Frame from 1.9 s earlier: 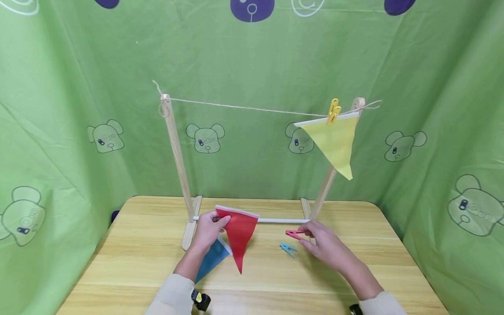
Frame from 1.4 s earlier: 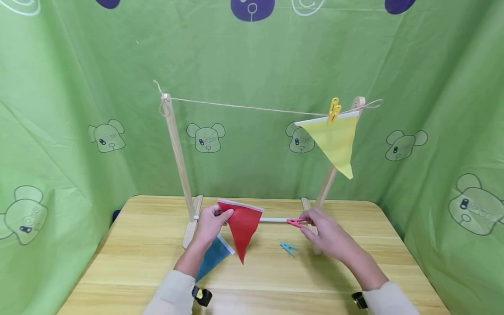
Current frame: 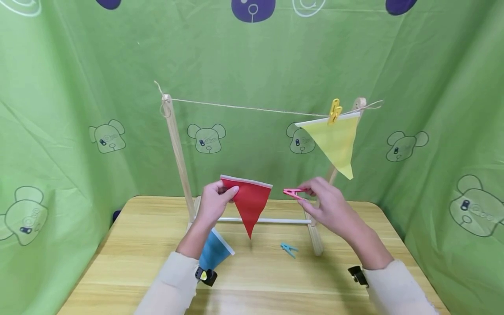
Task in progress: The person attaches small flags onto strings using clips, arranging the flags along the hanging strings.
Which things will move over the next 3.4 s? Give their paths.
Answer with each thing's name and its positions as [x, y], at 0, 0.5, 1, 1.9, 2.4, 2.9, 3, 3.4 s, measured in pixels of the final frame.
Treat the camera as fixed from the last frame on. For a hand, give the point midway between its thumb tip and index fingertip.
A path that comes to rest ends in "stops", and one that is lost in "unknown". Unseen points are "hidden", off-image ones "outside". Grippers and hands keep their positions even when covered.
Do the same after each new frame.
red triangular flag: [249, 200] [251, 191] [256, 184] [259, 169] [262, 162] [265, 155] [266, 153] [267, 150]
pink clothespin: [293, 192] [292, 178] [292, 171] [288, 142] [286, 123] [287, 112] [286, 110] [285, 107]
left hand: [250, 186] [252, 176] [255, 170] [258, 155] [260, 148] [262, 141] [262, 139] [263, 135]
right hand: [310, 195] [310, 181] [311, 174] [308, 145] [306, 127] [308, 114] [307, 112] [306, 109]

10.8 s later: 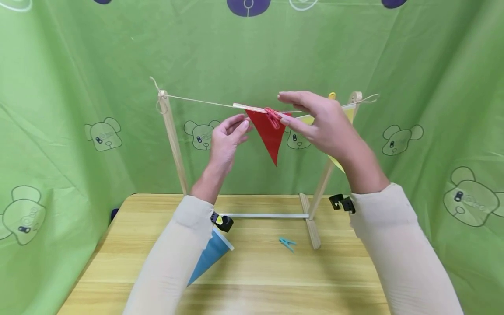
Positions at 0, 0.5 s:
right hand: [293, 110] [300, 126]

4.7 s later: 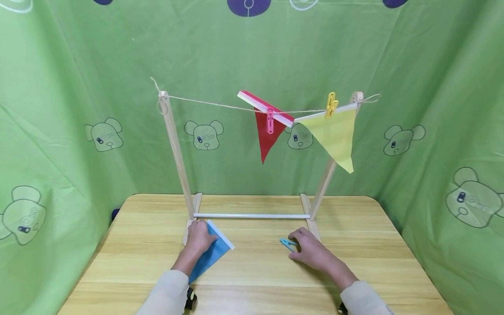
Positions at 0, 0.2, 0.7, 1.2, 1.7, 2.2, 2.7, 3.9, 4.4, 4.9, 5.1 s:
blue triangular flag: [212, 249] [212, 249] [212, 248] [212, 247] [213, 247] [212, 248] [211, 249] [215, 244] [218, 237] [221, 230] [222, 224]
light blue clothespin: [288, 244] [289, 245] [288, 244] [289, 244] [289, 245] [289, 245] [289, 247] [291, 239] [290, 228] [289, 220] [290, 215]
left hand: [226, 231] [226, 232] [224, 233] [224, 229] [224, 231] [225, 229] [225, 231] [230, 225] [230, 219] [231, 211] [230, 206]
right hand: [300, 245] [301, 245] [301, 246] [302, 246] [303, 247] [304, 248] [303, 249] [306, 241] [305, 231] [306, 222] [306, 217]

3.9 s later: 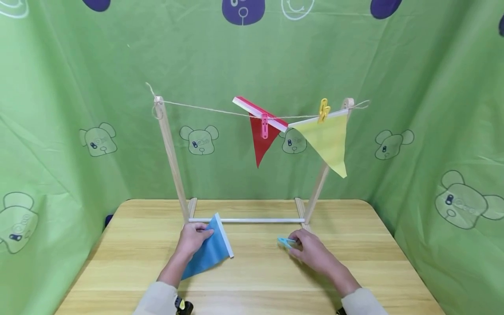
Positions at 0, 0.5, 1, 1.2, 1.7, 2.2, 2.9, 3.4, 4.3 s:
blue triangular flag: [210, 248] [213, 242] [216, 234] [217, 228] [216, 216] [214, 203] [210, 191] [208, 183] [209, 167]
light blue clothespin: [286, 242] [285, 232] [284, 223] [285, 218] [282, 209] [281, 197] [276, 183] [268, 173] [247, 142]
left hand: [225, 229] [225, 223] [226, 215] [225, 210] [223, 199] [218, 188] [213, 176] [210, 167] [207, 150]
right hand: [301, 244] [300, 234] [301, 225] [300, 220] [300, 209] [300, 199] [296, 184] [285, 172] [265, 141]

